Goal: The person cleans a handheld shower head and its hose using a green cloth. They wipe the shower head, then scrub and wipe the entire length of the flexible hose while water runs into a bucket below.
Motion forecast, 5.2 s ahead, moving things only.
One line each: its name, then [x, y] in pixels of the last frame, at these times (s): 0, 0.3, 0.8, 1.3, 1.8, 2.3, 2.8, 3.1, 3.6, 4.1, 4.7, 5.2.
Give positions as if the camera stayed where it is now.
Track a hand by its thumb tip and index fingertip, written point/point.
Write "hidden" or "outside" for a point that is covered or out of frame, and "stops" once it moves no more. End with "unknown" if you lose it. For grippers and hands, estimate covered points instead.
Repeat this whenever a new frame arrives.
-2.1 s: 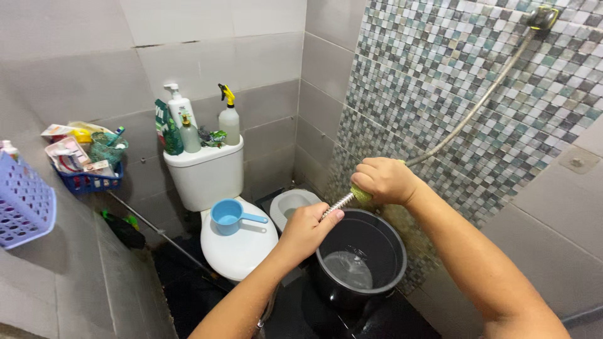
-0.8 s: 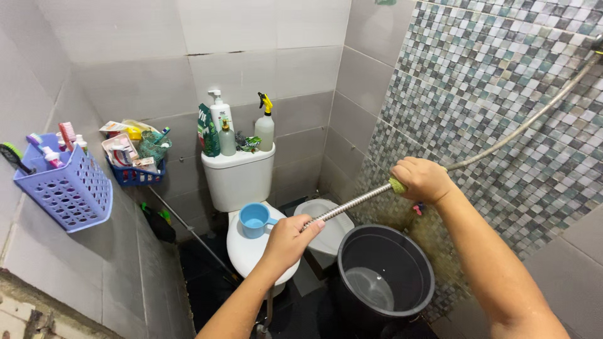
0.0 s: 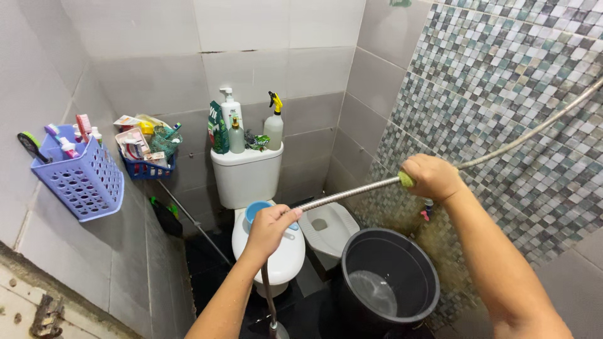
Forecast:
green cloth with black trim: [407, 179] [403, 180] [423, 192] [421, 222] [399, 251] [431, 250] [472, 212] [481, 186] [454, 159] [414, 145] [419, 138] [423, 122]
metal shower hose with shower head: [316, 203] [312, 196] [321, 201] [333, 214] [360, 231] [383, 262] [393, 263] [382, 250] [354, 204] [396, 170] [408, 163] [393, 171]
left hand: [298, 212]/[294, 226] [294, 203]/[288, 221] [307, 209]/[300, 227] [320, 222]/[318, 238] [346, 240]/[344, 255] [372, 267]/[362, 284] [373, 274]/[353, 289] [361, 263]/[342, 280] [337, 218]/[333, 231] [405, 176]/[399, 182] [409, 174]/[395, 193] [390, 190]/[374, 208]
right hand: [406, 179]/[404, 172] [392, 190]/[391, 172] [438, 192]/[433, 169] [432, 211]/[435, 199] [414, 235]/[404, 235] [461, 252]/[443, 238] [500, 190]/[488, 195] [508, 157]/[501, 163] [477, 129]/[471, 136] [428, 116]/[421, 124] [436, 103]/[431, 113] [446, 88]/[439, 97]

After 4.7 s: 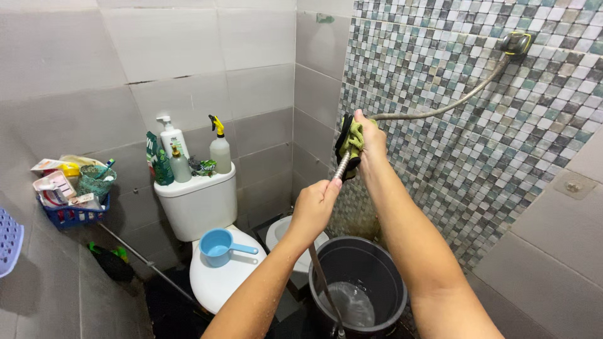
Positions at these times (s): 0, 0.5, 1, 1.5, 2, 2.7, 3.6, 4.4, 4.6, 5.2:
green cloth with black trim: [351, 144] [351, 129] [360, 117] [369, 113] [365, 111] [380, 147] [359, 216] [335, 255] [341, 262] [378, 291]
metal shower hose with shower head: [341, 169] [327, 179] [320, 182] [311, 192] [302, 196] [291, 199] [311, 227] [314, 259] [321, 263] [355, 273]
left hand: [338, 180]/[330, 200] [319, 198]/[310, 219] [308, 205]/[297, 226] [297, 214]/[286, 237] [287, 219]/[279, 239] [274, 218]/[272, 239] [290, 241]/[285, 260] [310, 271]/[303, 268] [318, 280]/[309, 274] [350, 286]/[348, 289]
right hand: [359, 110]/[357, 119] [364, 96]/[361, 104] [373, 84]/[369, 92] [384, 82]/[381, 90] [379, 82]/[377, 90] [411, 133]/[385, 127] [389, 203]/[356, 183] [349, 238]/[334, 228] [353, 254]/[341, 242] [393, 270]/[370, 261]

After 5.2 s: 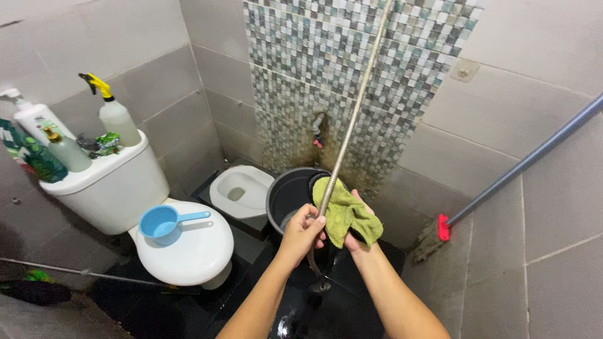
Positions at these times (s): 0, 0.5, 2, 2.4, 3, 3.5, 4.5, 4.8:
green cloth with black trim: [348, 213] [359, 232] [356, 230] [363, 232] [366, 227] [374, 205] [383, 200] [384, 194]
metal shower hose with shower head: [324, 205] [328, 208] [354, 192] [355, 200] [357, 196] [371, 201] [378, 198] [378, 174]
left hand: [323, 218]/[322, 220] [343, 219]/[337, 213] [351, 223]/[352, 228] [356, 226]/[355, 231] [359, 223]/[356, 228] [370, 225]/[367, 229] [375, 232]/[371, 234] [372, 185]/[378, 202]
right hand: [356, 190]/[334, 190] [355, 207]/[350, 198] [360, 194]/[358, 195] [353, 185]/[358, 187] [350, 187]/[356, 184] [376, 153]/[379, 162] [386, 151]/[390, 158] [385, 144]/[387, 149]

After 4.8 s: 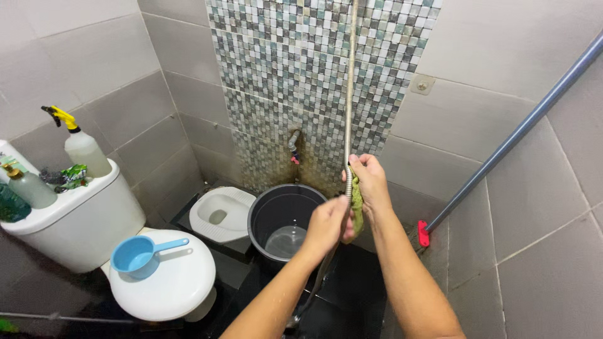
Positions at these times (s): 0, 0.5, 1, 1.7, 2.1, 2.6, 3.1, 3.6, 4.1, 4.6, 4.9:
green cloth with black trim: [356, 205] [374, 175] [414, 152] [402, 135] [401, 178] [402, 161] [392, 161] [397, 161] [393, 164] [396, 150] [390, 149]
metal shower hose with shower head: [349, 186] [361, 181] [393, 157] [395, 146] [400, 156] [390, 140] [391, 132] [393, 130] [389, 122] [389, 126] [386, 122]
left hand: [343, 198]/[350, 214] [360, 170]/[366, 167] [396, 159]/[389, 138] [403, 165]/[406, 151] [402, 169]/[396, 140] [392, 140]/[397, 148] [392, 135]/[404, 138] [389, 132]/[400, 133] [387, 128]/[397, 136] [382, 126]/[386, 137] [384, 128]/[388, 140]
right hand: [353, 157]/[355, 162] [367, 157]/[378, 148] [424, 120]/[421, 117] [389, 126]/[402, 122] [407, 121]/[402, 136] [431, 124]/[418, 129] [385, 128]/[398, 126] [398, 102]/[400, 110] [387, 108]/[397, 112] [408, 101]/[397, 108] [383, 118]/[395, 118]

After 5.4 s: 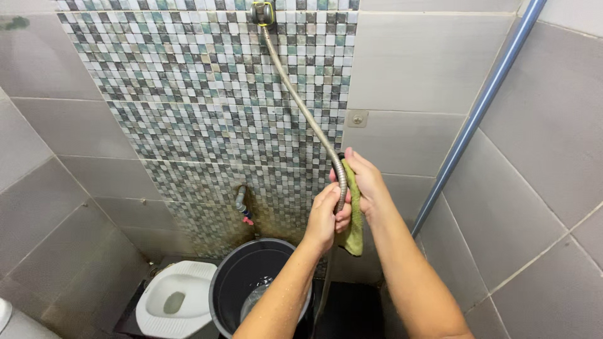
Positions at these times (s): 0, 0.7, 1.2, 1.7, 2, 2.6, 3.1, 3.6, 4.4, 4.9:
green cloth with black trim: [352, 209] [361, 272] [359, 306] [373, 285] [382, 270] [404, 224] [436, 204] [417, 216] [345, 266] [359, 253]
metal shower hose with shower head: [342, 188] [329, 207] [337, 237] [351, 222] [362, 207] [406, 148] [458, 128] [424, 146] [309, 226] [280, 206]
left hand: [337, 188]/[345, 199] [314, 162]/[327, 174] [294, 155]/[311, 169] [280, 177]/[305, 186] [310, 206]/[335, 207] [348, 278]/[347, 270] [304, 284]/[300, 287] [259, 234]/[255, 236] [255, 165]/[275, 176] [275, 171]/[283, 172]
right hand: [349, 149]/[341, 158] [339, 237]/[329, 220] [343, 266]/[344, 264] [359, 244]/[360, 242] [362, 220]/[362, 221] [399, 160]/[396, 167] [446, 133]/[443, 141] [414, 154]/[415, 157] [325, 241]/[320, 231] [322, 237]/[320, 230]

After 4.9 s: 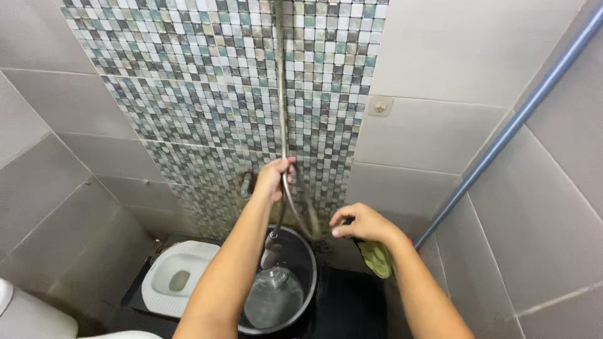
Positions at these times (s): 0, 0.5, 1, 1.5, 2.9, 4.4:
green cloth with black trim: [375, 255] [335, 195] [337, 163] [357, 166] [385, 163] [420, 169]
metal shower hose with shower head: [289, 196] [303, 177] [324, 153] [345, 137] [383, 128] [385, 147]
left hand: [285, 158]/[294, 158] [296, 155]/[306, 160] [321, 154]/[330, 156] [343, 149]/[356, 151] [382, 141]/[391, 149] [379, 129]/[379, 137]
right hand: [335, 235]/[333, 226] [330, 162]/[332, 156] [329, 137]/[332, 134] [345, 140]/[349, 139] [394, 126]/[390, 129] [457, 138]/[435, 137]

